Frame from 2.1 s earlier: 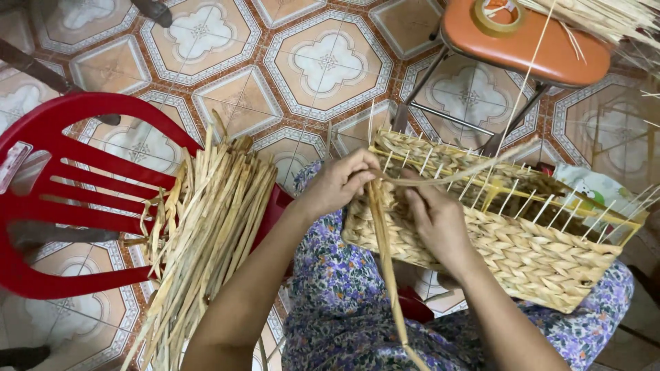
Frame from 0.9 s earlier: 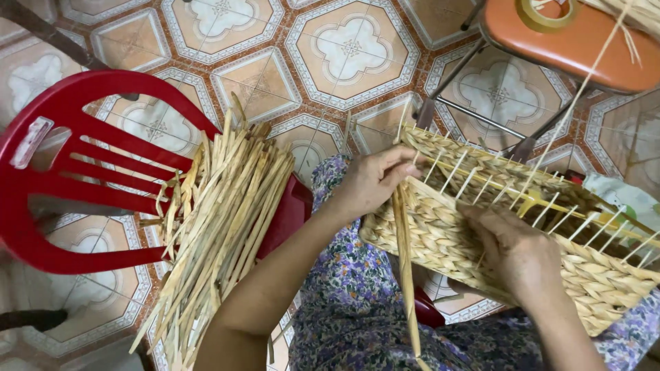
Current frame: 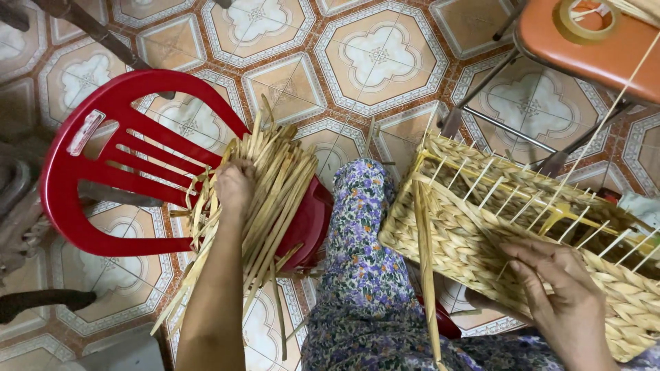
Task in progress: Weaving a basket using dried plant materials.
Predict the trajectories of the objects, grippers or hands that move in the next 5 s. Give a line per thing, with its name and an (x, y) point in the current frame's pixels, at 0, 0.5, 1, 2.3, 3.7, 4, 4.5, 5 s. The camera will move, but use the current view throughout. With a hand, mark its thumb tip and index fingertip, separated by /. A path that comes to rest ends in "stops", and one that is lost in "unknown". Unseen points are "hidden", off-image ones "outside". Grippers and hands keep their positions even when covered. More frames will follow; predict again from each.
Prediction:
rectangular woven basket: (531, 242) (576, 262) (576, 262) (574, 242) (573, 248) (574, 250) (572, 250) (569, 248)
thick dried plant strand: (427, 273) (427, 273) (427, 273) (427, 273) (611, 184) (615, 181) (595, 211) (623, 293)
thin dried plant strand: hidden (418, 242) hidden (536, 263) hidden hidden hidden hidden
left hand: (252, 168)/(248, 166) (414, 241)/(416, 232) (383, 190)/(389, 180) (449, 177)/(444, 167) (453, 178)/(453, 175) (451, 179)/(450, 171) (452, 181)/(455, 179) (451, 182)/(460, 178)
right hand: (516, 268)/(511, 249) (485, 253)/(484, 229) unknown

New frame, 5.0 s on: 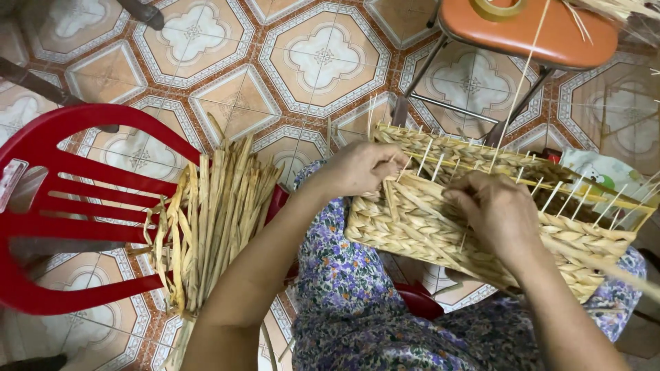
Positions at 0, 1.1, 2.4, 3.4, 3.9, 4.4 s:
rectangular woven basket: (493, 211) (503, 207) (503, 205) (503, 209) (502, 207) (510, 205)
thick dried plant strand: (547, 242) (574, 247) (484, 269) (554, 155) (560, 236) (564, 232)
left hand: (394, 168)/(403, 163) (421, 176)/(412, 174) (429, 166)/(432, 169) (423, 174)/(420, 170) (435, 178)/(441, 172) (429, 166)/(427, 151)
right hand: (447, 197)/(455, 191) (475, 188)/(470, 180) (468, 202)/(470, 198) (452, 183)/(452, 174) (486, 211)/(501, 184) (476, 231)/(505, 217)

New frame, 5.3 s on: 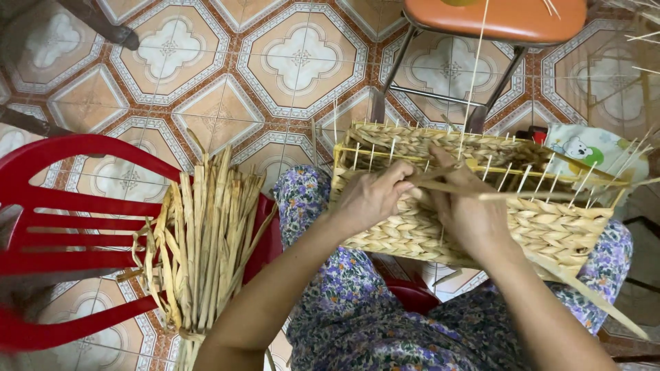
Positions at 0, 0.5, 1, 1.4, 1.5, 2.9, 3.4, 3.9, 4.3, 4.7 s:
thick dried plant strand: (541, 263) (482, 268) (453, 225) (454, 186) (446, 183) (547, 158) (542, 238) (544, 225) (577, 248) (553, 247)
thin dried plant strand: (500, 196) (486, 211) (473, 225) (463, 237) (473, 266) (442, 277) (448, 276) (437, 223) (531, 137) (524, 138)
left hand: (411, 182)/(405, 180) (419, 179)/(427, 175) (405, 171)/(407, 152) (435, 197)/(435, 187) (434, 193)/(431, 187) (422, 176)/(420, 177) (430, 179)/(435, 184) (433, 174)/(430, 169) (434, 182)/(429, 182) (436, 173)/(433, 174)
right hand: (436, 181)/(437, 172) (450, 199)/(466, 174) (459, 224)/(469, 203) (462, 190)/(472, 188) (456, 185)/(464, 186) (433, 201)/(436, 196) (485, 212)/(494, 206) (438, 231)/(446, 214) (476, 195)/(479, 188) (450, 198)/(451, 194)

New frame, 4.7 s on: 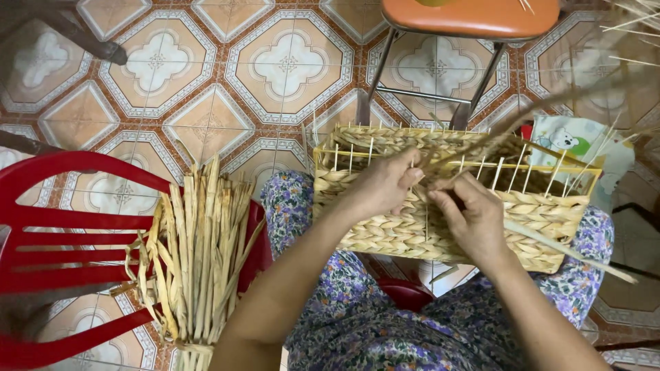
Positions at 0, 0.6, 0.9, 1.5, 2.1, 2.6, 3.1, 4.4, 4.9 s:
rectangular woven basket: (452, 199) (451, 198) (448, 199) (436, 206) (432, 206) (432, 206) (448, 201) (450, 193) (447, 193)
thick dried plant strand: (536, 237) (460, 220) (481, 235) (435, 208) (453, 219) (449, 218) (448, 218) (458, 223) (443, 212)
thin dried plant strand: (500, 132) (536, 165) (521, 201) hidden hidden hidden hidden hidden hidden
long flat dried plant strand: hidden hidden hidden hidden (196, 230) (166, 216) (387, 257) (558, 245) (558, 258)
left hand: (420, 172)/(417, 172) (426, 185)/(431, 187) (419, 178)/(423, 173) (401, 211)/(404, 191) (217, 240)/(212, 240) (170, 236)/(168, 229) (371, 265)/(379, 248) (417, 194)/(413, 194) (420, 176)/(412, 174)
right hand: (434, 195)/(434, 191) (457, 194)/(467, 189) (495, 207)/(492, 197) (453, 215)/(454, 194) (486, 230)/(481, 224) (474, 232)/(471, 225) (493, 246)/(482, 220) (433, 192)/(434, 176) (448, 216)/(462, 203)

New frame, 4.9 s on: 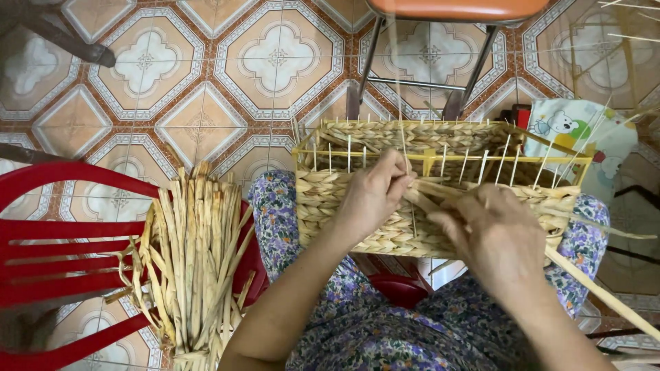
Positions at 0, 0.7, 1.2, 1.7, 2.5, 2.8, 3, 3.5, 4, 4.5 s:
rectangular woven basket: (437, 191) (436, 192) (434, 192) (436, 192) (426, 197) (426, 198) (427, 198) (427, 199) (424, 192) (430, 191)
thick dried plant strand: (433, 211) (442, 189) hidden hidden hidden hidden hidden hidden hidden hidden
long flat dried plant strand: (552, 256) (583, 246) (542, 247) (503, 248) (502, 254) (504, 259) (500, 270) (503, 278) (485, 279) (439, 234)
left hand: (410, 174)/(402, 171) (427, 194)/(431, 176) (421, 182)/(420, 180) (424, 204)/(411, 196) (414, 194)/(406, 187) (412, 191)/(401, 184) (406, 183)/(399, 171) (419, 182)/(424, 185) (421, 188)/(417, 183) (407, 198)/(408, 185)
right hand: (438, 215)/(453, 201) (459, 196)/(467, 184) (442, 187)/(443, 179) (446, 160)/(442, 146) (427, 133)/(409, 134) (421, 175)/(409, 175) (461, 168)/(451, 160) (475, 158)/(472, 162) (581, 93)/(565, 99) (446, 233)/(440, 219)

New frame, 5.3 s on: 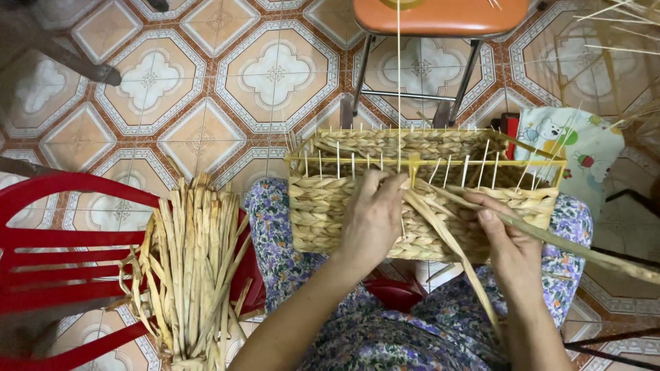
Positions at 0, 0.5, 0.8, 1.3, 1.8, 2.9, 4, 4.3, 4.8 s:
long flat dried plant strand: (464, 263) (463, 263) (483, 220) (543, 176) (543, 222) (566, 254) (510, 281) (514, 281) (559, 228)
left hand: (404, 193)/(406, 174) (398, 197)/(421, 181) (419, 203)/(430, 193) (420, 185)/(417, 179) (429, 189)/(442, 176) (433, 180)/(427, 180) (449, 181)/(456, 184) (434, 177)/(434, 170) (453, 188)/(452, 183)
right hand: (483, 213)/(473, 199) (478, 245)/(477, 232) (476, 231)/(474, 217) (444, 192)/(441, 183) (481, 207)/(492, 185) (471, 202)/(465, 187) (489, 213)/(499, 197) (520, 223)/(535, 218) (502, 222)/(502, 210)

